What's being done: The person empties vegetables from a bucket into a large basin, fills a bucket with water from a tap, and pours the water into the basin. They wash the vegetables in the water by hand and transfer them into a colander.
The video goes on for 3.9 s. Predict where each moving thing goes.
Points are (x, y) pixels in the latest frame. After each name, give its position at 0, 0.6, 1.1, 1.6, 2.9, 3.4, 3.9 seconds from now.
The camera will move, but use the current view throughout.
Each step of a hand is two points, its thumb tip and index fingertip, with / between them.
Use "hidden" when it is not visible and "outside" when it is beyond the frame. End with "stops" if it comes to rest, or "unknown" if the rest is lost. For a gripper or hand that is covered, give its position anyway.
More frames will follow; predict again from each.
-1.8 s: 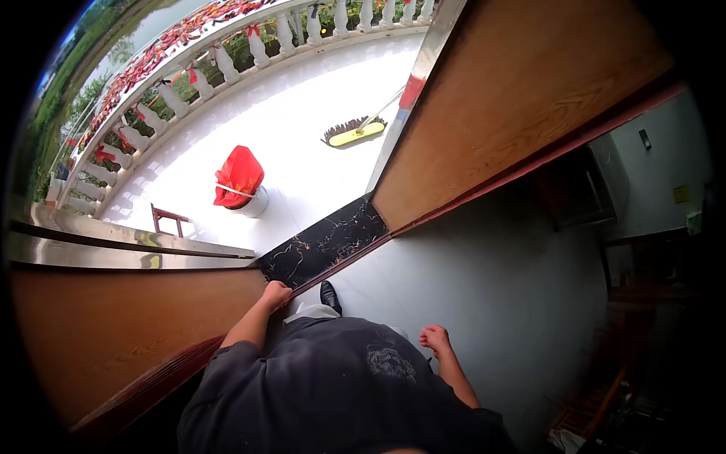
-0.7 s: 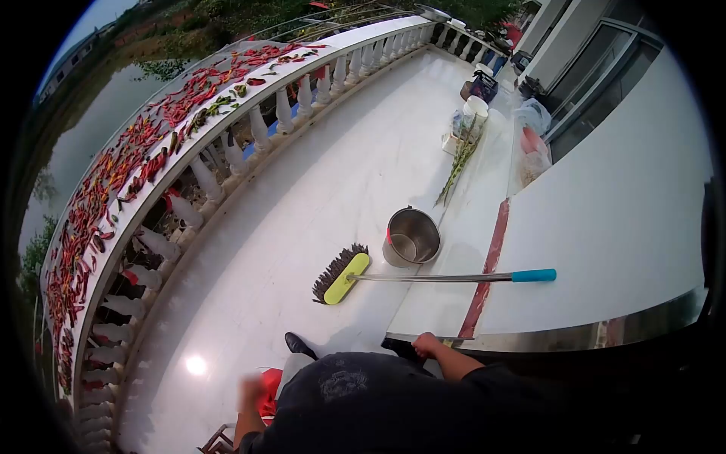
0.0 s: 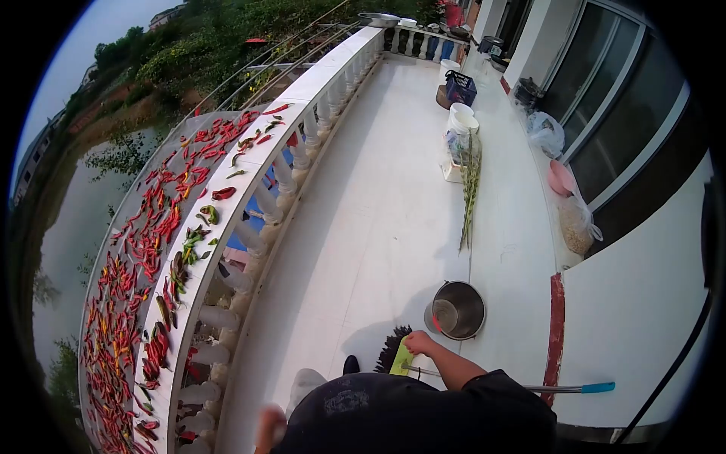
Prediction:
left hand: (279, 412)/(279, 413) (261, 211)/(262, 213) (318, 152)/(317, 155) (385, 130)/(384, 132) (443, 431)/(439, 434) (391, 425)/(389, 424) outside
right hand: (402, 345)/(405, 348) (398, 272)/(397, 276) (404, 162)/(404, 167) (278, 267)/(271, 264) outside outside outside

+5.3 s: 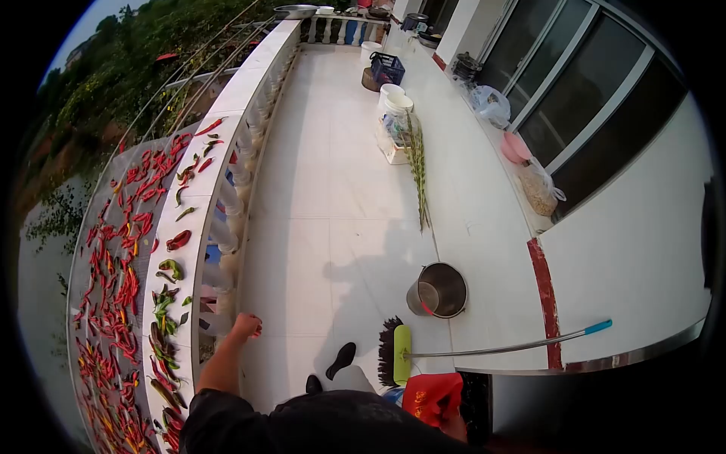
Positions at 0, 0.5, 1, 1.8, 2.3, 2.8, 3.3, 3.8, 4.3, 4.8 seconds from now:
white plastic bucket with blue label: (399, 398) (378, 294) (379, 202) (358, 108) (351, 84) (353, 53) (355, 43) (344, 14) outside outside
red fabric bag with gold lettering: (431, 398) (409, 275) (397, 173) (371, 92) (360, 72) (357, 44) (358, 36) (343, 9) outside outside
left hand: (259, 321)/(260, 323) (232, 221)/(232, 223) (261, 120)/(262, 122) (281, 68)/(281, 69) (304, 39)/(304, 40) (311, 34)/(311, 35) (318, 24)/(318, 25) (332, 16)/(329, 18) outside outside
right hand: (450, 412)/(446, 413) (424, 282)/(421, 283) (407, 169)/(406, 171) (377, 85)/(375, 88) (366, 65)/(364, 68) (360, 38)/(360, 38) (360, 31)/(361, 31) (346, 3)/(346, 4) outside outside

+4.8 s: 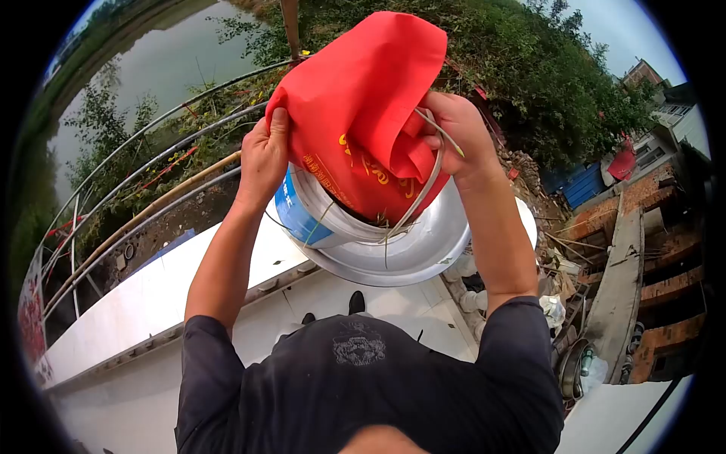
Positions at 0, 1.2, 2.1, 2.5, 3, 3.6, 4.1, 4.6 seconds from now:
white plastic bucket with blue label: (335, 207) (420, 174) (413, 183) stops
red fabric bag with gold lettering: (361, 113) (361, 103) (348, 157) (335, 156) (344, 139) (379, 100) (371, 116) (281, 85)
left hand: (281, 108)/(296, 105) (346, 36)/(344, 60) (317, 194)/(317, 188) (327, 223)/(326, 221) (317, 190)/(315, 190) (366, 47)/(364, 53) (315, 104)/(310, 106) (255, 149)/(248, 132)
right hand: (417, 89)/(402, 96) (454, 111)/(445, 122) (349, 204)/(357, 206) (347, 164)/(354, 162) (382, 113)/(378, 119) (457, 82)/(454, 94) (435, 74)/(428, 83) (237, 96)/(246, 89)

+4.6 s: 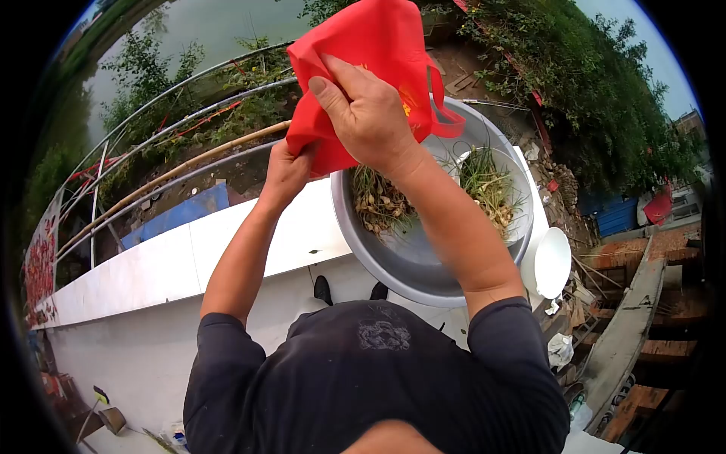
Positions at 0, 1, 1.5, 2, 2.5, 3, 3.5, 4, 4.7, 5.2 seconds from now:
white plastic bucket with blue label: (485, 191) (485, 191) (485, 191) (485, 191) (485, 191) (485, 191) (485, 191) (485, 191) (481, 194) (462, 196)
red fabric bag with gold lettering: (369, 79) (152, 298) (185, 368) (251, 420) outside outside (193, 421) stops
left hand: (320, 145)/(313, 121) (157, 331)/(160, 330) (194, 381)/(196, 381) (257, 436)/(257, 435) outside outside (228, 404)/(231, 403) (295, 371)/(296, 368) (429, 230)/(424, 242) (455, 187)/(443, 212)
right hand: (316, 92)/(326, 81) (358, 245)/(358, 230) (341, 247)/(336, 234) (308, 328)/(299, 316) (263, 393)/(257, 382) (261, 408)/(260, 396) (339, 410)/(344, 396) (483, 319)/(487, 309) (488, 222)/(502, 230) (527, 174)/(520, 184)

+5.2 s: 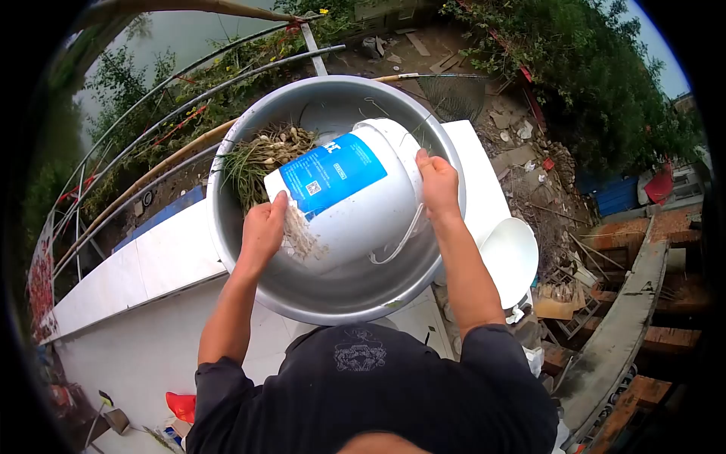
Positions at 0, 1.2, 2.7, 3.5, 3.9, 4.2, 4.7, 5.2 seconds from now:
white plastic bucket with blue label: (346, 193) (312, 138) (172, 248) (321, 385) (393, 409) (420, 419) (450, 421) (453, 426)
bunch of green-stemmed bulbs: hidden (378, 228) (334, 204) stops
left hand: (285, 192)/(284, 222) (386, 48)/(346, 65) (131, 343)/(136, 314) (236, 437)/(243, 413) (368, 429)/(367, 417) (413, 432)/(411, 422) (449, 431)/(447, 422) (453, 434)/(450, 424)
right hand: (421, 154)/(414, 169) (414, 167)/(403, 163) (196, 355)/(188, 356) outside outside outside (484, 449)/(475, 453) (474, 450)/(481, 449)

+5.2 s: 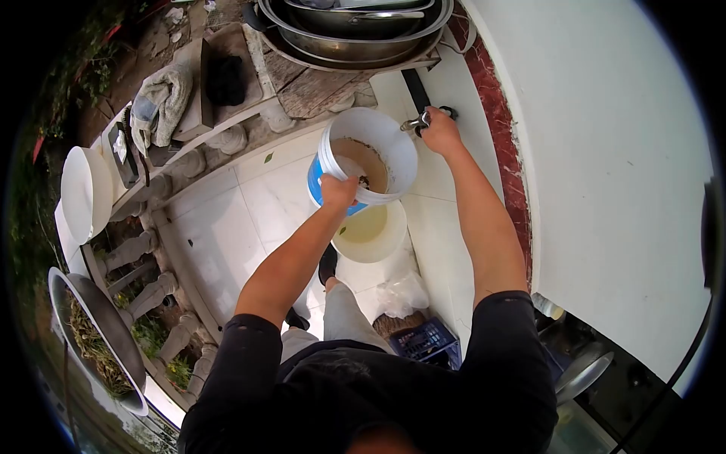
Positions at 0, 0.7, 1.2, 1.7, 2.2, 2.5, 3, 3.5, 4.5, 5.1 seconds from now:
white plastic bucket with blue label: (363, 161) (360, 159) (366, 155) (361, 159) (362, 143) (360, 139) (352, 150) (363, 152) (196, 279) (181, 373)
metal tap handle: (425, 119) (428, 125) (428, 125) (428, 125) (428, 125) (429, 123) (429, 124) (427, 120) (412, 135) (412, 135)
left hand: (355, 177)/(337, 180) (345, 183)/(327, 198) (343, 175)/(340, 180) (348, 189)/(333, 200) (350, 179)/(348, 178) (357, 175)/(348, 174) (354, 183)/(342, 185) (343, 179)/(336, 179) (218, 325)/(211, 309) (202, 400)/(196, 387)
right hand: (421, 128)/(431, 110) (396, 178)/(394, 175) (409, 144)/(412, 142) (399, 188)/(402, 170) (420, 141)/(423, 128) (426, 146)/(428, 137) (424, 140)/(425, 144) (413, 133)/(412, 138) (238, 285)/(241, 271) (202, 371)/(184, 356)

